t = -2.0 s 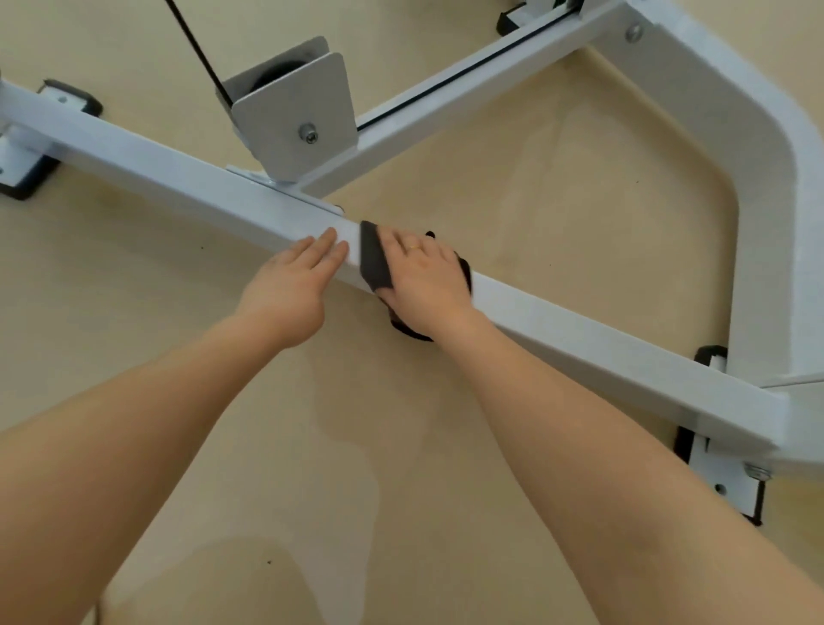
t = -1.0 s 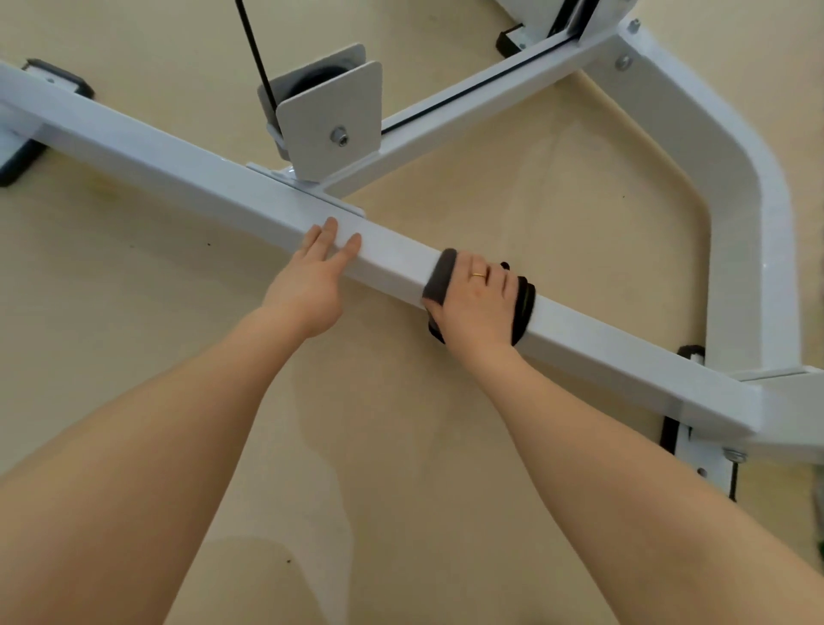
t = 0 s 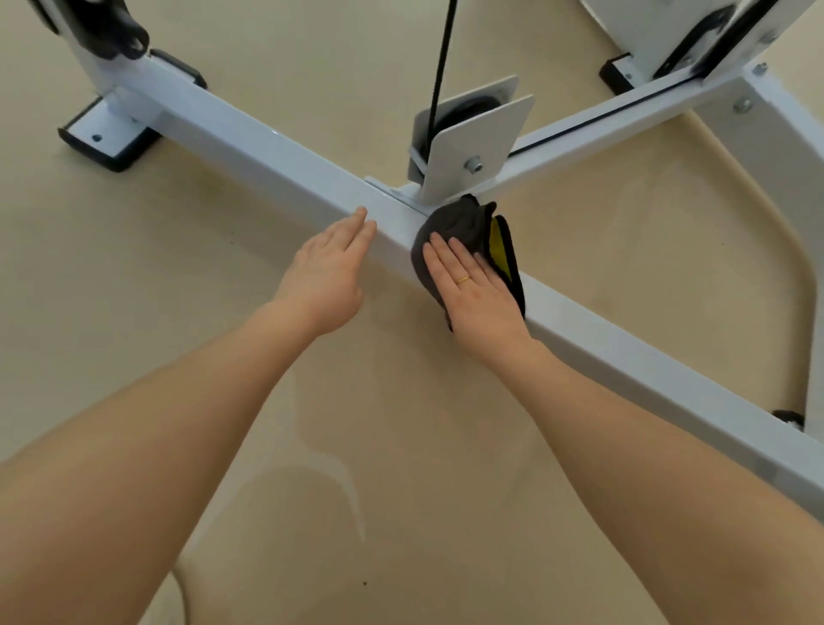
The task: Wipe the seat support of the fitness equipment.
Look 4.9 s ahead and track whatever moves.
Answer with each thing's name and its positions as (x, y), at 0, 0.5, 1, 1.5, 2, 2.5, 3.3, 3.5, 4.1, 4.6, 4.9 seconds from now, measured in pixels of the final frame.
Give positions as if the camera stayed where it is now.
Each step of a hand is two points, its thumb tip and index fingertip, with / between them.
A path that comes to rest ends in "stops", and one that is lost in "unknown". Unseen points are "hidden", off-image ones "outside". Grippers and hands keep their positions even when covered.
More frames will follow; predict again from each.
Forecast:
dark gray cleaning cloth: (469, 258) (421, 235) (387, 217) (366, 201) (345, 210) (324, 197) (230, 130) (195, 115) (222, 124) (221, 141) (313, 193)
left hand: (348, 270)/(365, 206) (302, 217)/(321, 155) (270, 189)/(305, 145) (270, 194)/(305, 151) (233, 175)/(268, 125) (207, 182)/(241, 116) (126, 176)/(124, 122) (115, 195)/(104, 138) (144, 212)/(139, 158) (171, 150)/(154, 85) (180, 157)/(186, 87)
right hand: (457, 289)/(434, 237) (393, 252)/(391, 195) (359, 249)/(354, 189) (350, 234)/(337, 177) (333, 216)/(341, 152) (306, 198)/(312, 139) (215, 151)/(172, 100) (172, 153)/(143, 128) (228, 159)/(173, 88) (205, 151)/(195, 69) (293, 196)/(306, 135)

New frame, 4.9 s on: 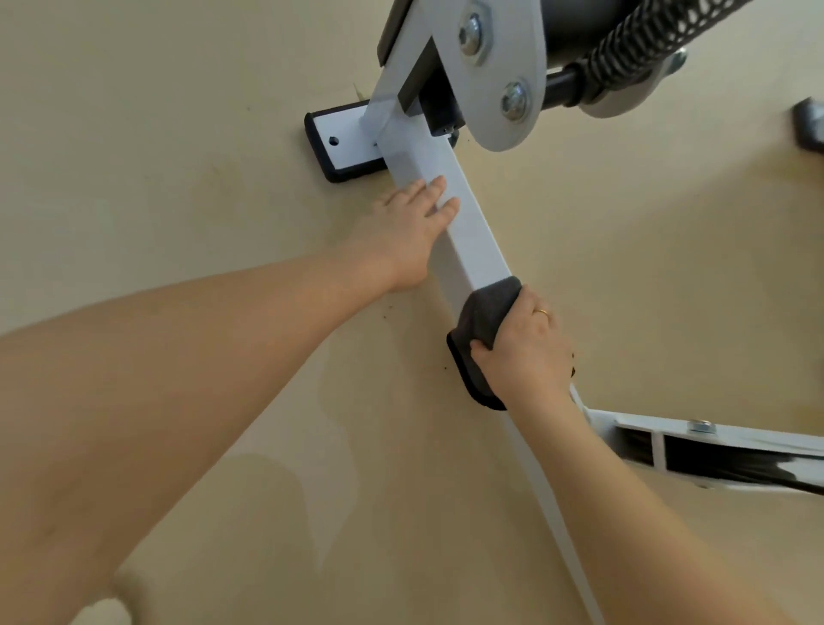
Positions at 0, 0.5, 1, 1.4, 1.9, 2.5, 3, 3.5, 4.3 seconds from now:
dark gray cleaning cloth: (497, 340) (535, 386) (569, 427) (529, 373) (529, 350) (518, 18) outside outside outside
left hand: (405, 237)/(457, 179) (435, 301)/(494, 262) (453, 335)/(508, 288) (445, 321)/(506, 287) (380, 277)/(436, 224) (387, 44)/outside (375, 2)/outside (329, 42)/outside (374, 81)/outside
right hand: (476, 331)/(529, 283) (511, 401)/(544, 330) (549, 463)/(565, 404) (502, 379)/(535, 319) (559, 342)/(536, 321) (460, 36)/outside (505, 39)/outside outside outside

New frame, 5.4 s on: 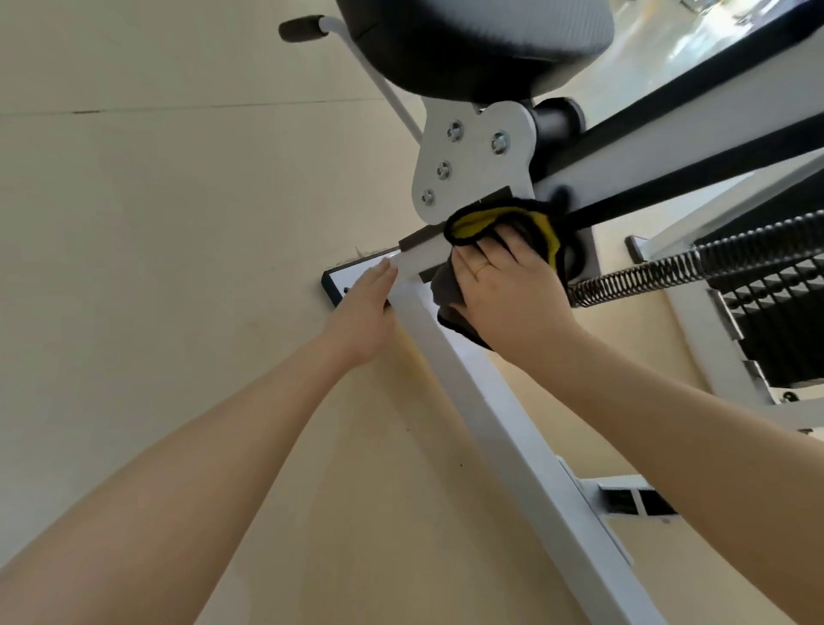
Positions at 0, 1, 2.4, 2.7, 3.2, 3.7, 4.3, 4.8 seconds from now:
dark gray cleaning cloth: (502, 255) (390, 337) outside hidden hidden hidden hidden hidden
left hand: (372, 311)/(391, 257) (336, 324)/(351, 300) outside unknown
right hand: (459, 281)/(468, 244) (390, 314)/(389, 320) outside unknown

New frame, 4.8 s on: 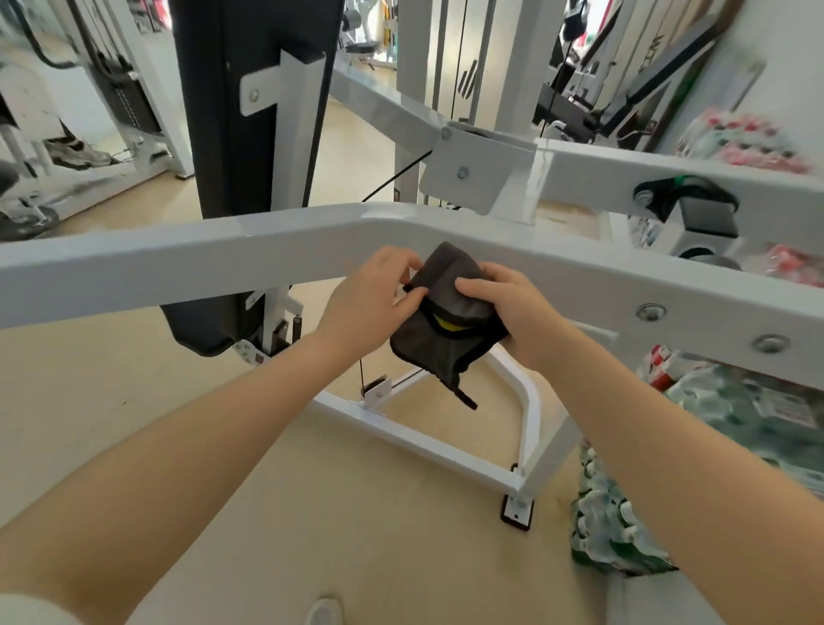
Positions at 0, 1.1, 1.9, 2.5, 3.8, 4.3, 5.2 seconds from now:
dark gray cleaning cloth: (448, 313) (442, 248) (318, 93) (310, 138) (322, 158) (316, 193) (338, 134)
left hand: (421, 283)/(419, 264) (361, 214)/(366, 210) (239, 139)/(266, 109) (270, 135)/(278, 111) (314, 135)/(304, 126) (301, 152)/(313, 148) (271, 166)/(283, 153)
right hand: (450, 283)/(446, 279) (430, 194)/(441, 203) (330, 76)/(325, 77) (282, 142)/(309, 125) (322, 159)/(311, 136) (327, 186)/(323, 187) (341, 109)/(340, 111)

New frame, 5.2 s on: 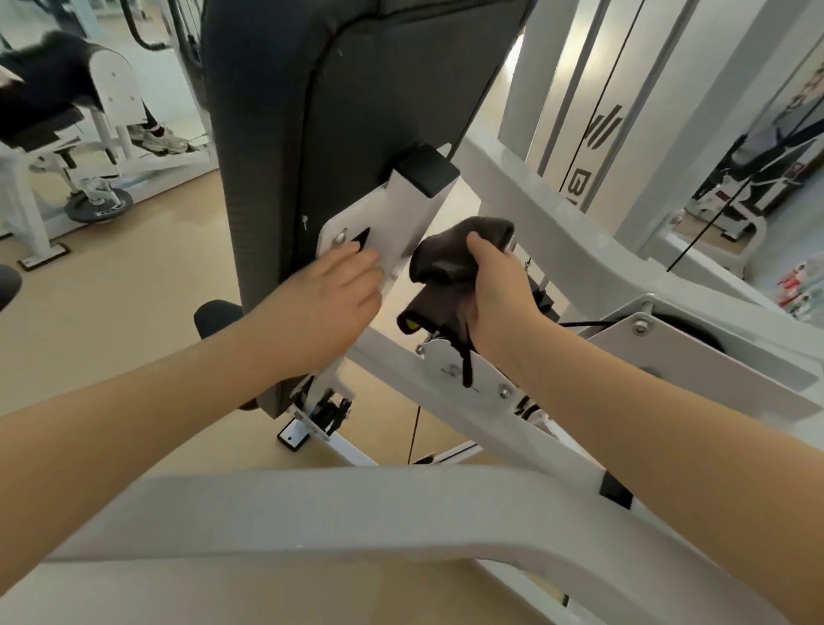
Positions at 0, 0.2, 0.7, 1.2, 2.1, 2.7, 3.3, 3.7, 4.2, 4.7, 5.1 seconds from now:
dark gray cleaning cloth: (451, 277) (423, 252) (397, 276) (385, 285) (369, 331) (522, 324) outside outside outside (765, 624) outside
left hand: (346, 317)/(365, 291) (339, 298)/(335, 295) (329, 301)/(332, 287) (311, 315)/(330, 282) (318, 338)/(324, 323) (417, 377)/(418, 388) outside outside (635, 568)/(701, 561) (642, 567)/(687, 554) (629, 558)/(671, 549)
right hand: (462, 242)/(460, 243) (425, 265)/(429, 221) (357, 282)/(411, 259) (353, 290)/(402, 253) (351, 330)/(384, 301) (513, 305)/(512, 295) outside outside outside (744, 620)/(800, 606) (740, 617)/(795, 608)

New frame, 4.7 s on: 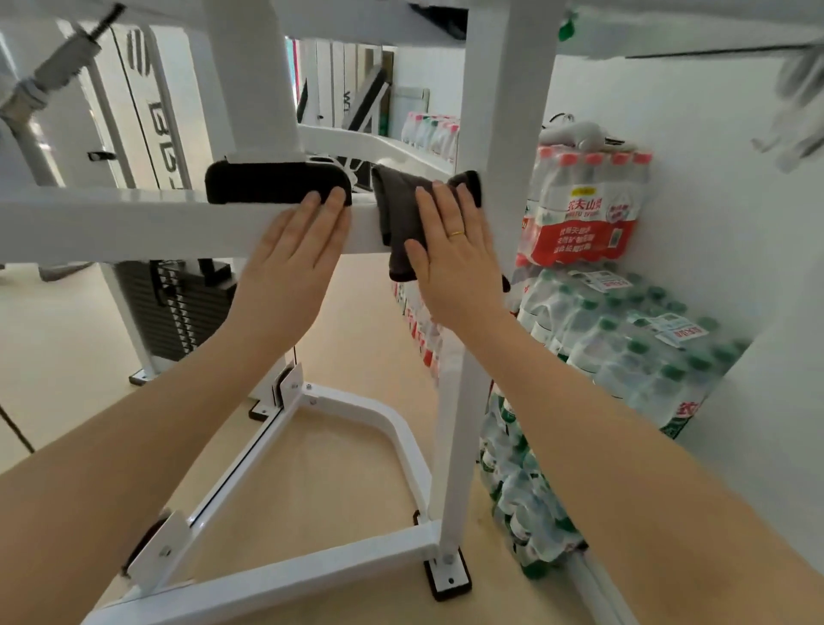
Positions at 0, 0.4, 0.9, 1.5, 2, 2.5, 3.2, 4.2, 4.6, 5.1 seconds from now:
dark gray cleaning cloth: (425, 225) (428, 225) (417, 225) (393, 213) (151, 205) (92, 212) (109, 212) outside outside (108, 210)
left hand: (313, 252)/(334, 204) (290, 244)/(317, 206) (249, 264)/(276, 211) (196, 292)/(212, 213) (61, 301)/(44, 220) outside outside outside outside outside
right hand: (413, 235)/(426, 184) (413, 242)/(425, 188) (401, 255)/(407, 197) (380, 248)/(388, 220) (105, 245)/(105, 192) (57, 262)/(26, 191) (108, 260)/(57, 194) outside outside (84, 258)/(78, 191)

